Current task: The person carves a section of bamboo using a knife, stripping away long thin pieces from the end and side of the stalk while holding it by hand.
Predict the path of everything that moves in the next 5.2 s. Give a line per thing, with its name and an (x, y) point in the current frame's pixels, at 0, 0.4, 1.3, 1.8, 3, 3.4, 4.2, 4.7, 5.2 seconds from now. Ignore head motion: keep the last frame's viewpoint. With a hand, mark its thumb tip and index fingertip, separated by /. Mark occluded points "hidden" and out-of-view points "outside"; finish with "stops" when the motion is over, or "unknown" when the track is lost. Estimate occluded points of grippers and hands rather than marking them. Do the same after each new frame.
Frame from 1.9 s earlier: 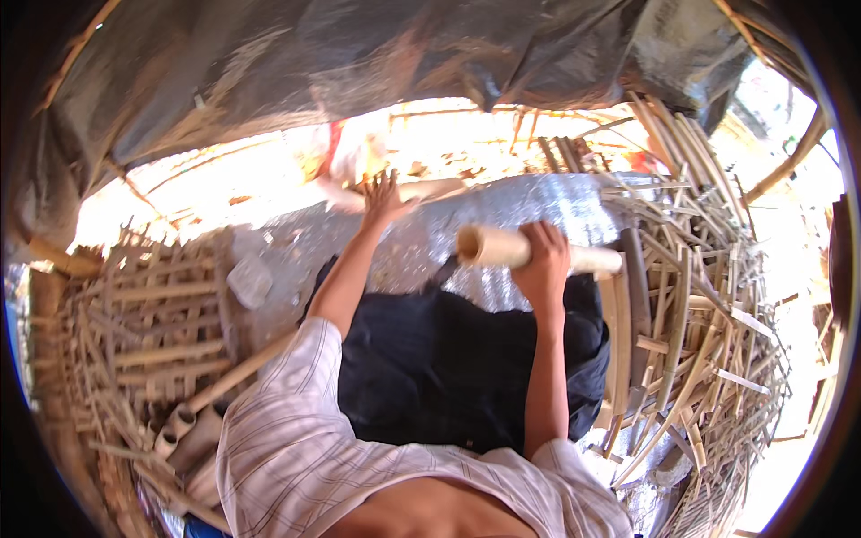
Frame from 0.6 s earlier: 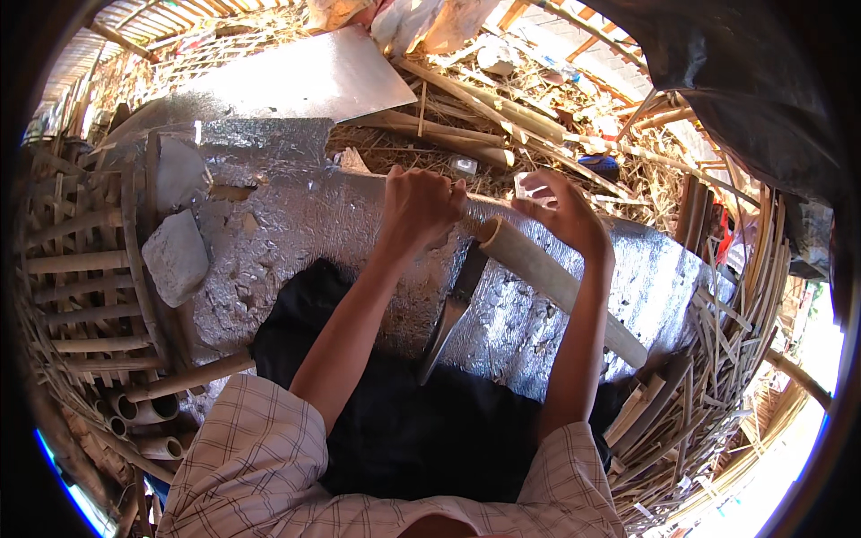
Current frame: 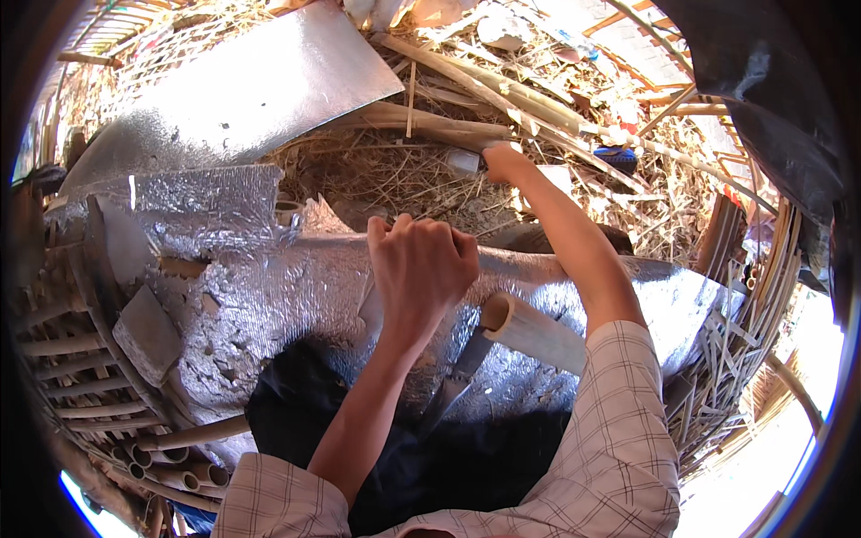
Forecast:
thick tan bamboo tube: (444, 130) (444, 130) (444, 130) (444, 130) (444, 130) (445, 126) (441, 163) (747, 402) outside
long split bamboo strip: (404, 117) (401, 120) (400, 135) (399, 170) (410, 124) (410, 124) (410, 124) (410, 124) hidden
left hand: (455, 231)/(441, 254) (455, 239)/(445, 259) (452, 235)/(442, 254) (455, 233)/(446, 249) (458, 232)/(447, 252) (455, 233)/(449, 252) (457, 228)/(448, 255) (472, 206)/(459, 229) (473, 269)/(464, 259)
right hand: (495, 175)/(489, 161) (452, 159)/(439, 138) (446, 139)/(451, 131) (478, 173)/(479, 167) (470, 173)/(466, 162) (459, 151)/(459, 132) (485, 198)/(492, 164) (706, 444)/(744, 428) outside/(565, 521)

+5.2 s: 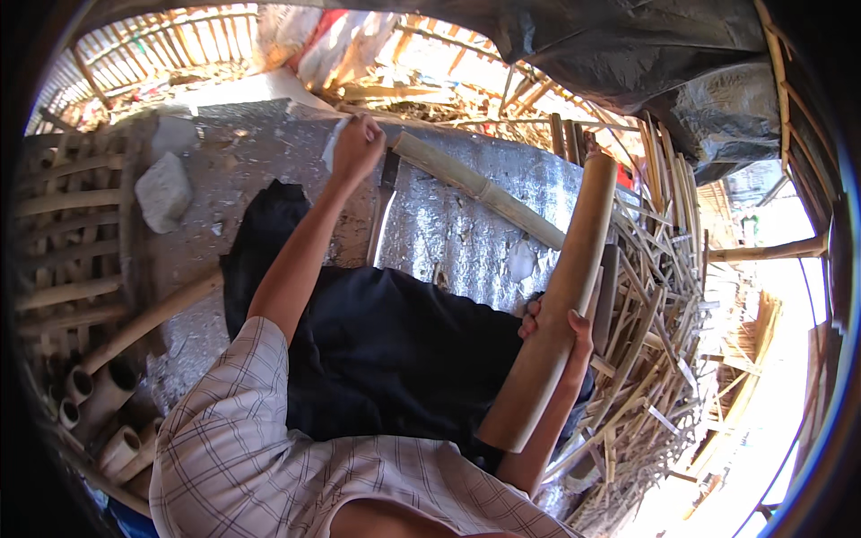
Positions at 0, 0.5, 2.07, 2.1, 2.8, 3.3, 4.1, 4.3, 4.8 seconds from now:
greenish bamboo section with a node: (482, 190) (482, 190) (446, 169) (458, 180) (487, 214) (469, 221) (301, 203) (318, 195) (387, 210)
thick tan bamboo tube: (565, 303) (523, 278) (548, 243) (548, 243) (548, 243) (548, 243) (461, 151) (473, 159) (457, 274)
metal-handled knife: (385, 202) (385, 202) (430, 327) (434, 328) (515, 372) (478, 383) (227, 370) (228, 359) (298, 379)
left hand: (380, 131)/(375, 132) (381, 228)/(367, 200) (401, 384)/(422, 342) (402, 385)/(426, 338) (494, 407)/(486, 406) (464, 428)/(460, 409) (259, 410)/(254, 412) (263, 404)/(256, 405) (313, 419)/(302, 416)
right hand: (577, 312)/(544, 299) (500, 240)/(484, 237) (464, 230)/(515, 191) (462, 233)/(521, 187) (486, 227)/(518, 217) (457, 235)/(491, 217) (389, 197)/(380, 152) (399, 199)/(388, 167) (356, 251)/(360, 240)

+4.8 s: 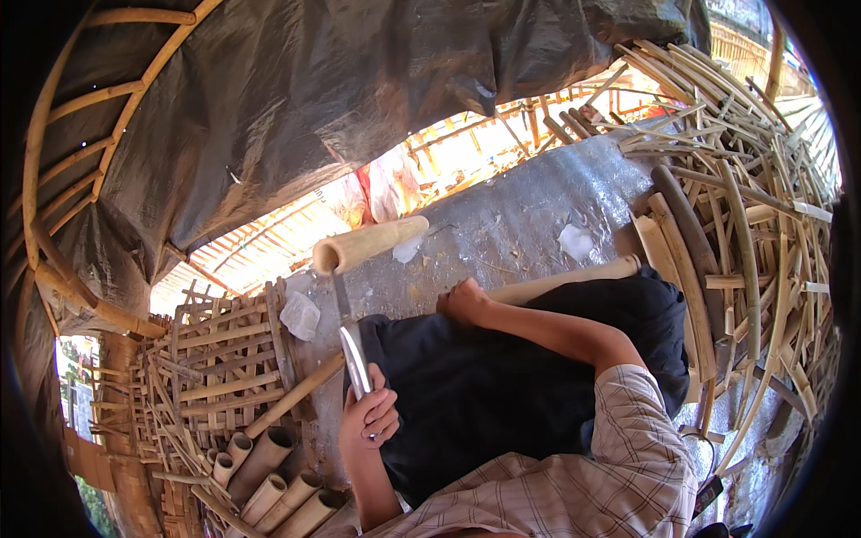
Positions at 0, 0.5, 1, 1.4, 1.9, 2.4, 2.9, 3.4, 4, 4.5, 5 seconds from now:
greenish bamboo section with a node: (373, 241) (400, 242) (451, 215) (496, 167) (522, 177) (517, 134) (532, 135) (523, 112) (510, 153) (498, 161) (523, 173)
metal-handled knife: (351, 344) (381, 348) (375, 346) (322, 279) (322, 244) (351, 199) (356, 342) (362, 252) (417, 265) (431, 267) (431, 269)
left hand: (381, 392)/(373, 390) (417, 408)/(403, 403) (423, 388)/(410, 388) (318, 313)/(312, 312) (279, 247)/(291, 231) (367, 245)/(347, 250) (321, 311)/(331, 309) (395, 258)/(392, 275) (444, 287)/(438, 297) (452, 291)/(443, 298) (453, 293)/(442, 301)
right hand: (457, 311)/(457, 302) (440, 256)/(442, 196) (488, 211)/(468, 189) (544, 163)/(524, 142) (554, 166)/(541, 151) (548, 164)/(551, 143) (572, 156)/(571, 130) (558, 168)/(555, 133) (497, 217)/(498, 196) (487, 191)/(493, 157) (528, 135)/(520, 110)

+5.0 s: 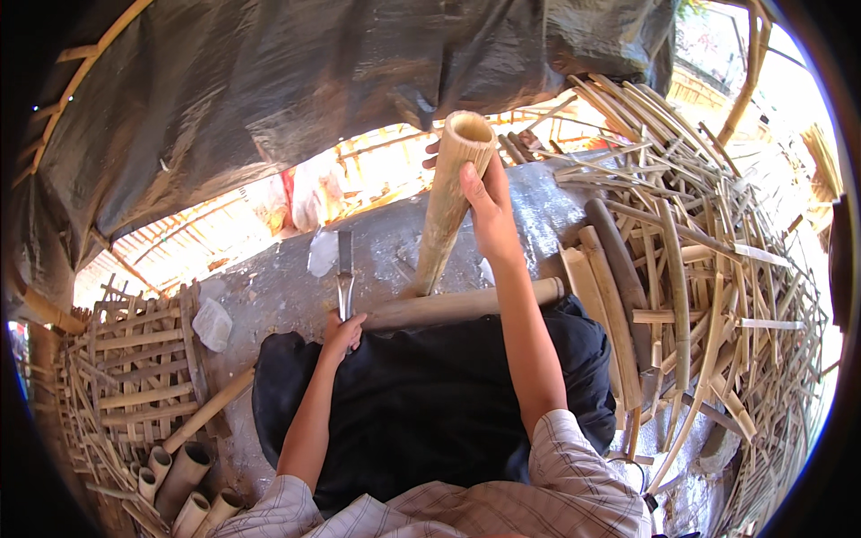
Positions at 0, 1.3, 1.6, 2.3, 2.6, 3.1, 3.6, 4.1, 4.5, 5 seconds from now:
greenish bamboo section with a node: (448, 202) (445, 210) (438, 215) (454, 212) (460, 212) (478, 204) (473, 214) (452, 218) (439, 222) (447, 209)
metal-handled knife: (344, 286) (363, 287) (363, 286) (369, 288) stops
right hand: (459, 162)/(455, 133) (469, 161)/(471, 136) (438, 180)/(465, 155) (461, 164)/(485, 147) (475, 167)/(491, 147) (500, 153)/(518, 140) (476, 170)/(529, 127) (456, 206)/(482, 122) (417, 202)/(466, 145) (468, 178)/(473, 133)

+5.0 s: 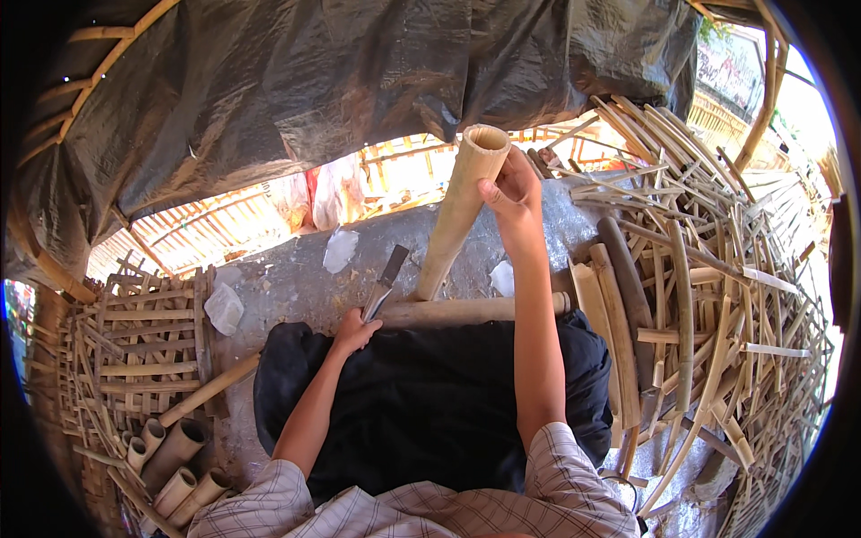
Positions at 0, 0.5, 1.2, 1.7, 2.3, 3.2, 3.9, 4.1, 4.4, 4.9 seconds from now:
greenish bamboo section with a node: (457, 211) (443, 212) (423, 212) (369, 243) (390, 248) (400, 222) (358, 259) (404, 232) (409, 221) (427, 219)
metal-handled knife: (382, 289) (384, 291) (371, 282) (371, 203) (349, 203) (333, 180) (345, 164) (357, 156) (346, 153) (363, 149)
left hand: (380, 323)/(372, 324) (382, 323)/(372, 327) (378, 318)/(370, 324) (366, 289)/(364, 264) (336, 268)/(318, 254) (297, 242)/(283, 213) (299, 221)/(295, 198) (304, 211)/(300, 177) (298, 206)/(294, 169) (307, 202)/(307, 173)
right hand: (477, 183)/(486, 142) (443, 194)/(471, 154) (456, 184)/(477, 145) (419, 189)/(449, 147) (398, 197)/(435, 139) (402, 215)/(430, 149) (463, 258)/(470, 213) (423, 210)/(438, 163) (408, 201)/(425, 164) (416, 209)/(437, 170)

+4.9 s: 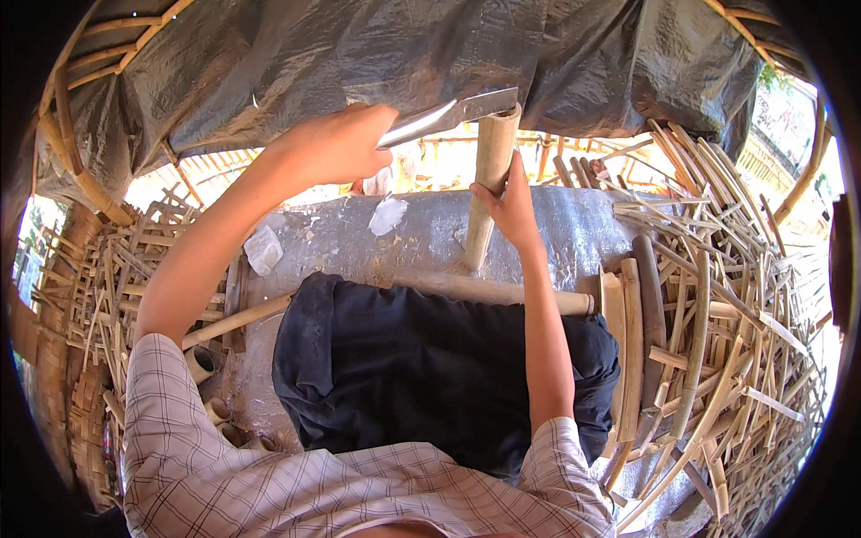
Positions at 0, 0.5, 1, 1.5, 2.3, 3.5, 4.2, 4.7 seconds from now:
greenish bamboo section with a node: (490, 184) (449, 192) (449, 192) (449, 192) (449, 192) (475, 202) (490, 190) (493, 190)
thick tan bamboo tube: (494, 292) (493, 290) (491, 287) (614, 274) (629, 161) (570, 291) stops
metal-handled knife: (437, 120) (432, 105) (381, 122) (420, 104) (457, 110) (400, 169) (433, 172) (437, 157)
left hand: (379, 155)/(382, 131) (382, 130)/(377, 110) (335, 156)/(337, 133) (376, 132)/(375, 112) (404, 135)/(399, 115) (369, 217)/(364, 209) (419, 189)/(426, 196) (422, 164)/(427, 189)
right hand: (471, 186)/(496, 155) (539, 297)/(532, 284) (541, 302)/(535, 279) (673, 273)/(667, 257) (624, 263)/(644, 222) (466, 237)/(486, 195) (467, 200)/(490, 182) (469, 200)/(492, 179)

